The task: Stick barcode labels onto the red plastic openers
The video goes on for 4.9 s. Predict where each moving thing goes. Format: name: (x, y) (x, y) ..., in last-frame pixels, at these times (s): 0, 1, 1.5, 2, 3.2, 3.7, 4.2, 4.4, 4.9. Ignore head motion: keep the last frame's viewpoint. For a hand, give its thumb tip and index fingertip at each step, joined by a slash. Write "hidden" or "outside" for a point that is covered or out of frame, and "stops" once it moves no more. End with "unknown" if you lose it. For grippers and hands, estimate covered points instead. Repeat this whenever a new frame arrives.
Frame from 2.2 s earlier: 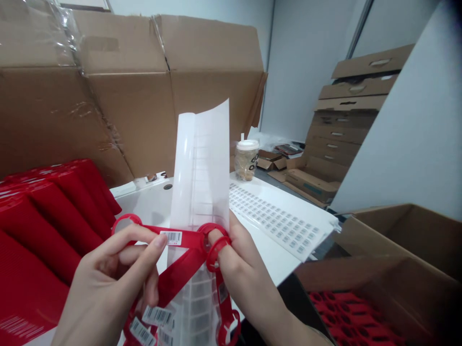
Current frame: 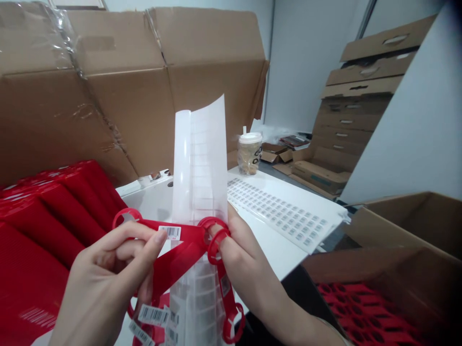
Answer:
bunch of red plastic openers: (196, 252) (198, 252) (199, 256) (197, 230) (198, 245) (214, 221) (202, 217) (207, 227) (208, 220)
white label backing sheet: (199, 207) (200, 205) (196, 215) (208, 206) (209, 208) (223, 201) (216, 216) (215, 220) (213, 215)
barcode label: (170, 233) (170, 231) (179, 231) (184, 209) (181, 223) (209, 196) (191, 216) (211, 247) (215, 226)
left hand: (166, 227)/(161, 252) (166, 229)/(160, 248) (183, 222)/(158, 248) (72, 220)/(80, 211) (166, 216)/(152, 213) (169, 245)/(164, 219) (138, 206)/(161, 205) (131, 214)/(147, 230) (171, 248)/(164, 209)
right hand: (210, 224)/(193, 197) (210, 229)/(193, 200) (213, 247)/(199, 225) (218, 206)/(207, 191) (214, 216)/(209, 193) (233, 192)/(231, 177) (217, 198)/(210, 193) (216, 194)/(212, 204) (221, 188)/(219, 200)

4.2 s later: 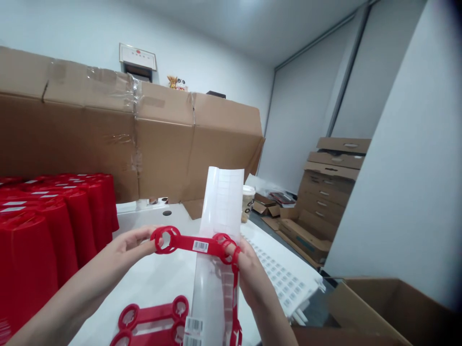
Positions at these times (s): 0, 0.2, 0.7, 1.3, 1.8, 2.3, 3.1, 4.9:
bunch of red plastic openers: (209, 250) (213, 258) (208, 255) (211, 281) (209, 269) (220, 252) (214, 258) (211, 269)
white label backing sheet: (217, 252) (217, 254) (212, 251) (217, 243) (219, 241) (222, 250) (213, 258) (215, 241)
barcode label: (201, 247) (211, 277) (213, 261) hidden hidden hidden hidden hidden
left hand: (171, 230)/(180, 232) (168, 235)/(168, 250) (183, 270)/(176, 236) (187, 312)/(188, 302) (199, 299)/(193, 283) (173, 243)/(170, 252) unknown
right hand: (221, 237)/(214, 231) (222, 233)/(216, 241) (223, 229)/(218, 239) (221, 236)/(223, 242) (224, 232)/(225, 235) (223, 239)/(221, 232) (218, 246)/(208, 233) (216, 265)/(213, 233)

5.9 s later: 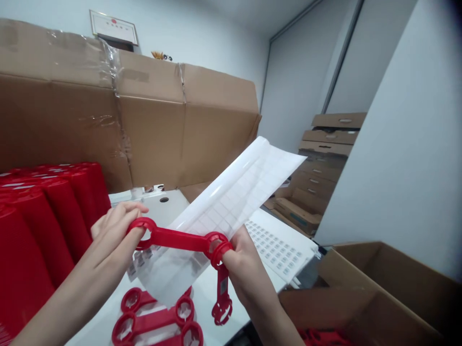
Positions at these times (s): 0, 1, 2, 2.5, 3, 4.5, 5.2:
bunch of red plastic openers: (202, 250) (195, 244) (196, 235) (197, 229) (195, 243) stops
white label backing sheet: (213, 216) (193, 247) (203, 237) (204, 224) (207, 227) (216, 211) (192, 242)
barcode label: hidden hidden hidden (127, 208) (165, 240) (167, 232) (169, 234)
barcode label: hidden hidden hidden (124, 232) (151, 290) hidden hidden
left hand: (137, 215)/(147, 221) (139, 214)/(149, 217) (145, 207)/(148, 217) (120, 203)/(112, 186) (165, 234)/(143, 210) (181, 230)/(141, 199) (161, 220)/(145, 230)
right hand: (209, 240)/(211, 210) (199, 235)/(187, 232) (204, 220)/(199, 221) (207, 215)/(203, 217) (198, 226)/(193, 232) (199, 228)/(194, 233) (193, 232)/(187, 228)

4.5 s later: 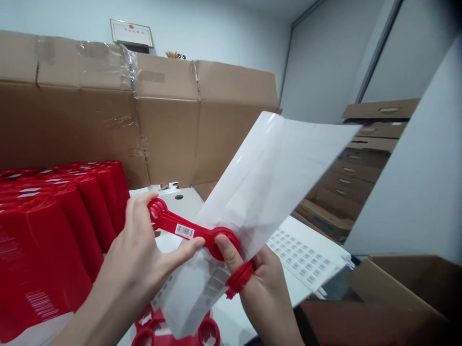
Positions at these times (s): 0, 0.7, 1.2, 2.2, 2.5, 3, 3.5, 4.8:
bunch of red plastic openers: (208, 242) (209, 243) (218, 241) (220, 253) (224, 261) (226, 265) (225, 268) (224, 239)
white label backing sheet: (235, 211) (209, 242) (215, 245) (212, 235) (215, 234) (217, 235) (219, 232) (224, 232)
barcode label: (185, 231) (186, 232) (203, 237) hidden hidden hidden hidden hidden
barcode label: hidden hidden hidden (188, 243) (193, 249) hidden hidden (205, 227)
left hand: (199, 229)/(160, 197) (178, 218)/(164, 227) (167, 230)/(169, 242) (190, 243)/(172, 220) (194, 243)/(176, 223) unknown
right hand: (217, 228)/(211, 233) (211, 232)/(204, 227) (223, 225)/(217, 223) (220, 230)/(208, 219) (220, 235)/(208, 222) (220, 242)/(211, 227) (220, 239)/(210, 230) (232, 217)/(225, 217)

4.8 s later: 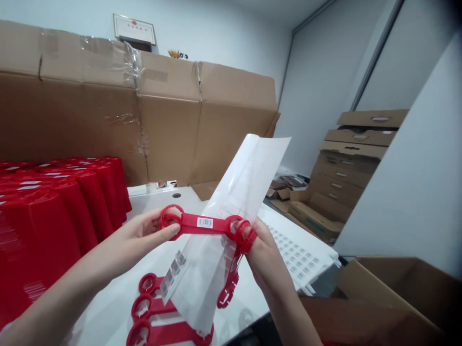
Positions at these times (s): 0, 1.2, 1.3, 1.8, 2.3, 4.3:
bunch of red plastic openers: (222, 235) (224, 242) (224, 238) (227, 232) (221, 242) (221, 256)
white label backing sheet: (222, 229) (215, 239) (215, 240) (229, 211) (219, 217) (210, 234)
barcode label: (205, 223) (228, 262) (230, 266) (229, 251) (221, 261) hidden
barcode label: hidden hidden hidden hidden (185, 279) (138, 182)
left hand: (188, 220)/(190, 222) (171, 210)/(170, 210) (168, 207)/(165, 205) (188, 250)/(180, 261) (196, 238)/(185, 248) (171, 215)/(133, 194)

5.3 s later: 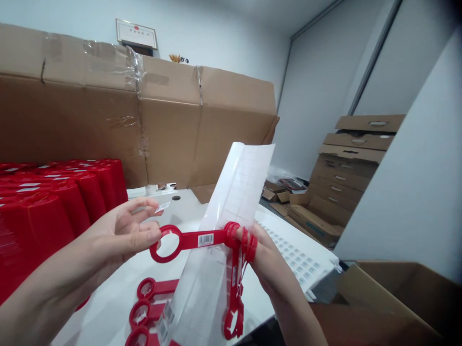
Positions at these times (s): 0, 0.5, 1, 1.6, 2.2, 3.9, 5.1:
bunch of red plastic openers: (227, 250) (224, 254) (223, 267) (226, 272) (226, 274) (257, 228) (220, 260)
white label backing sheet: (218, 240) (213, 242) (213, 237) (215, 234) (220, 228) (162, 232) (178, 235)
barcode label: (206, 239) (210, 259) (215, 283) (219, 302) (220, 311) hidden hidden
barcode label: (158, 200) (168, 208) (190, 239) (191, 248) (192, 248) hidden hidden
right hand: (230, 220)/(218, 213) (224, 222)/(211, 221) (221, 227)/(212, 216) (220, 235)/(211, 236) (219, 241)/(212, 234) (256, 211)/(253, 205) (241, 256)/(233, 255)

